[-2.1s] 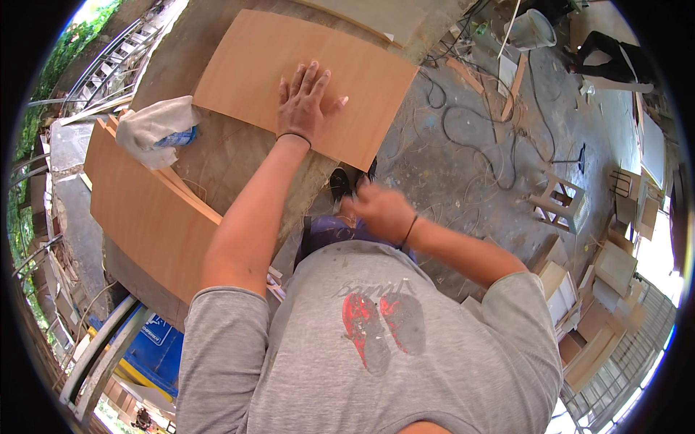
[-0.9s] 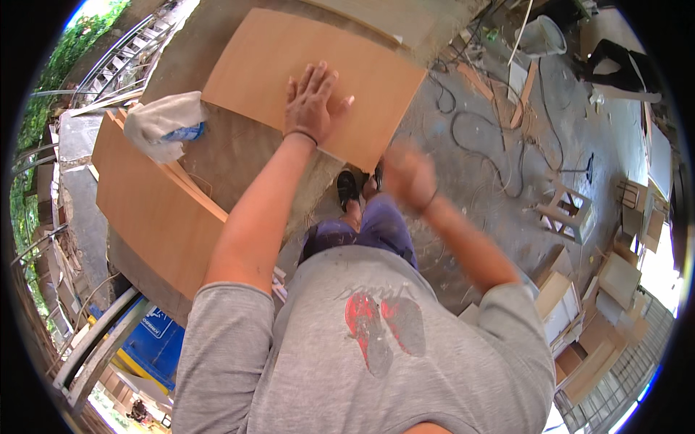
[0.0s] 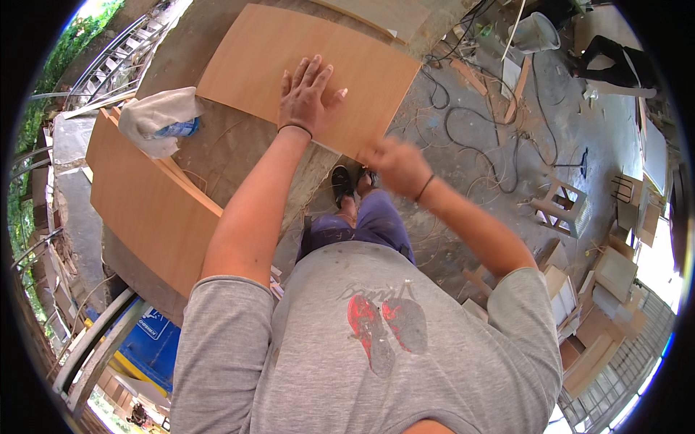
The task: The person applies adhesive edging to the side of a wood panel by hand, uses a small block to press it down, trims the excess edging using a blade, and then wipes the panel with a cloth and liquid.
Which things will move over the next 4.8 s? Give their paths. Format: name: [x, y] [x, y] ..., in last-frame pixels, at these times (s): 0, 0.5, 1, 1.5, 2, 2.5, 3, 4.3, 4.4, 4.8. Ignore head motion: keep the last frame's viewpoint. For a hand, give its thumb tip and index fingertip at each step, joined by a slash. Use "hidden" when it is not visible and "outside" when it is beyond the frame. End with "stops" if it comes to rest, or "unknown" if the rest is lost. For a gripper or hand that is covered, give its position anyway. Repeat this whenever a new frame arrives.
wood-grain laminated panel: [311, 79] [311, 79] [308, 79] [311, 76] [311, 77] [312, 78] [308, 78] [349, 86] [345, 85] [352, 84]
flat metal blade: [365, 153] [343, 196] [362, 160] [397, 103] [342, 208] [347, 173] [377, 146] [446, 162] [436, 161] [450, 106]
left hand: [342, 92]/[328, 66] [344, 91]/[331, 66] [340, 90]/[328, 65] [341, 93]/[330, 68] [342, 93]/[332, 69] [343, 93]/[331, 67] [339, 94]/[327, 70] [417, 107]/[393, 76] [392, 105]/[377, 69] [382, 116]/[361, 75]
right hand: [380, 164]/[363, 160] [372, 191]/[355, 181] [373, 169]/[358, 160] [403, 118]/[394, 103] [367, 205]/[355, 197] [377, 178]/[357, 169] [383, 163]/[372, 154] [447, 156]/[455, 148] [437, 155]/[441, 148] [456, 94]/[459, 93]

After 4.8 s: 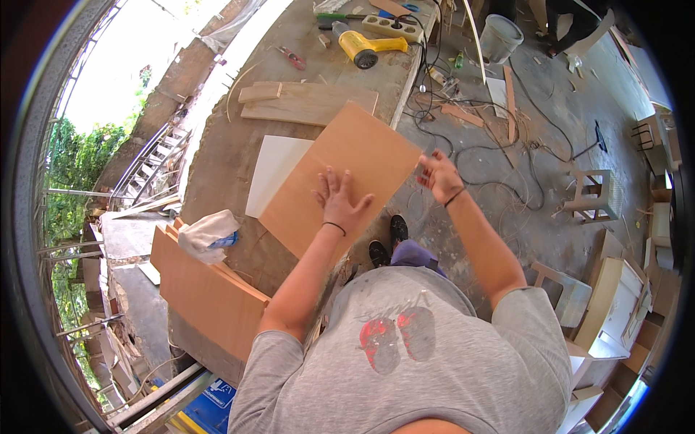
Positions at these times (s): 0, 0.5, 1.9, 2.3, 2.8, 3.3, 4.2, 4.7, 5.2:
wood-grain laminated panel: [340, 182] [357, 184] [334, 185] stops
flat metal blade: [421, 169] [443, 159] [367, 212] [401, 141] [394, 157] [381, 185] [374, 194] [395, 154] [405, 133]
left hand: [371, 200]/[345, 171] [384, 212]/[364, 185] [352, 141]/[341, 121] [350, 143]/[339, 124] unknown
right hand: [421, 157]/[425, 153] [436, 165]/[438, 159] [377, 220]/[374, 212] [407, 149]/[402, 146] [402, 166]/[399, 164] [388, 191]/[387, 186] [390, 185]/[387, 182] [405, 159]/[400, 153] [412, 138]/[410, 134]

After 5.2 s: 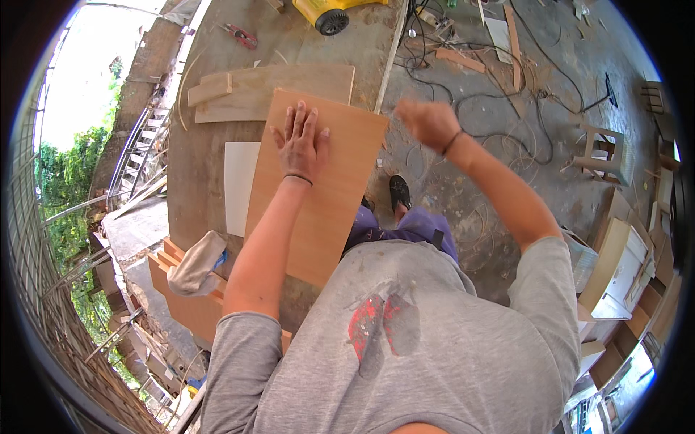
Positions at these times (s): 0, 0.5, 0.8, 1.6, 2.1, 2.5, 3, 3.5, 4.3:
wood-grain laminated panel: [317, 182] [316, 182] [315, 182] [313, 181] [307, 171] [301, 173] [305, 172] [309, 177] hidden
flat metal blade: [395, 110] [385, 130] [377, 164] [405, 107] [464, 148] [459, 165] [383, 95] [366, 148] [377, 72]
left hand: [321, 132]/[314, 111] [326, 132]/[316, 110] [326, 131]/[316, 110] [334, 130]/[319, 107] [323, 113]/[305, 96] [372, 209]/[373, 186] [306, 211]/[285, 192] [316, 204]/[295, 185] unknown
right hand: [404, 115]/[401, 110] [400, 137]/[397, 135] [391, 159]/[390, 157] [408, 109]/[413, 108] [464, 149]/[464, 145] [461, 161]/[453, 156] [394, 104]/[387, 92] [382, 157]/[364, 150] [393, 80]/[378, 68]

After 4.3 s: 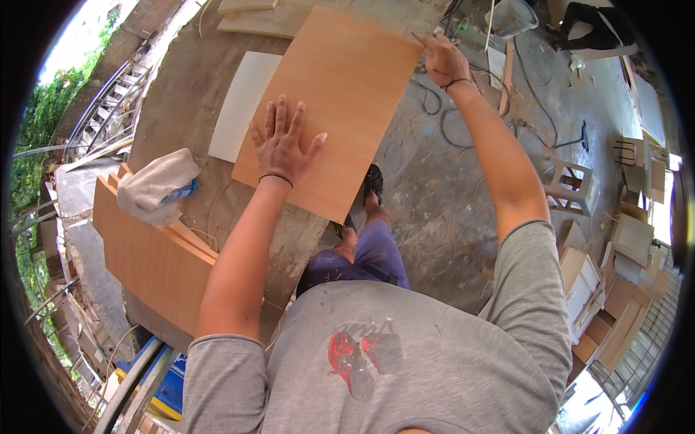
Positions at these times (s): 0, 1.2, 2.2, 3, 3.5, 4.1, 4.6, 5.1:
flat metal blade: [418, 39] [378, 129] [331, 210] [368, 152] [410, 61] [361, 144] [339, 219] [421, 42]
right hand: [430, 49]/[420, 36] [387, 140]/[371, 130] [352, 218]/[336, 210] [380, 163]/[360, 155] [423, 75]/[407, 64] [384, 149]/[365, 145] [357, 234]/[344, 228] [427, 52]/[420, 38]

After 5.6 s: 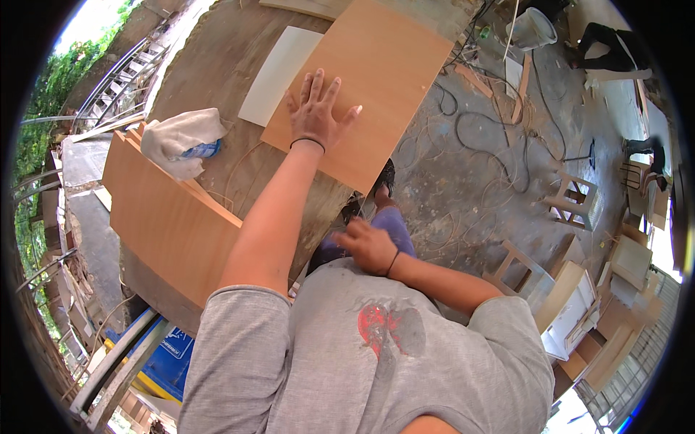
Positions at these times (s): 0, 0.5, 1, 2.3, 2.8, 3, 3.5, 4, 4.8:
wood-grain laminated panel: [358, 89] [356, 92] [356, 83] [357, 89] [357, 85] [358, 81] [351, 87] [349, 88] [346, 98]
flat metal blade: [336, 237] [340, 221] [363, 175] [425, 188] [414, 205] [431, 194] [445, 160] [391, 126] [382, 81]
left hand: [355, 110]/[337, 78] [352, 109]/[333, 79] [342, 105]/[325, 79] [372, 185]/[378, 159] [403, 131]/[407, 108] [410, 111]/[416, 90] [371, 110]/[369, 90] [294, 123]/[261, 116] [364, 181]/[350, 182]
right hand: [360, 231]/[347, 223] [359, 227]/[344, 214] [361, 195]/[353, 180] [426, 201]/[425, 183] [415, 215]/[413, 198] [433, 209]/[433, 192] [442, 171]/[441, 157] [394, 144]/[388, 128] [393, 91]/[386, 85]

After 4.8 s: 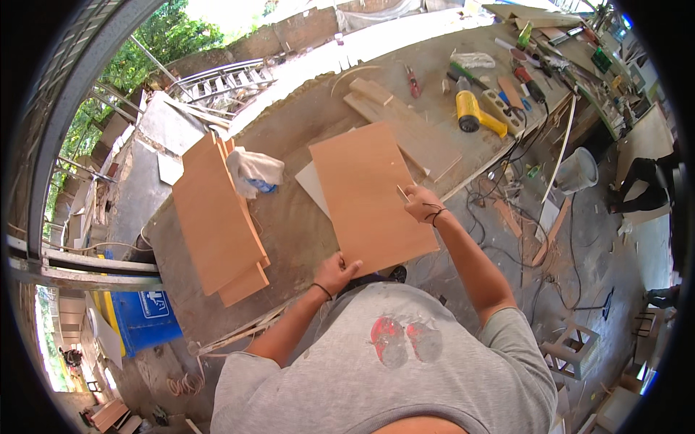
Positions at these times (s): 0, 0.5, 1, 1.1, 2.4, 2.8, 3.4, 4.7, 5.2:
flat metal blade: [403, 193] [440, 188] [466, 263] [462, 266] [405, 256] [393, 260] [455, 217] [450, 211] [459, 204]
left hand: [359, 262]/[351, 261] [399, 244]/[392, 224] [392, 259]/[411, 238] [394, 259]/[412, 241] [393, 208]/[387, 185] stops
right hand: [407, 203]/[405, 197] [437, 192]/[440, 179] [470, 264]/[467, 258] [465, 269]/[463, 263] [409, 261]/[407, 258] [410, 262]/[407, 259] [457, 223]/[456, 220] [454, 214]/[452, 212] [460, 210]/[461, 212]

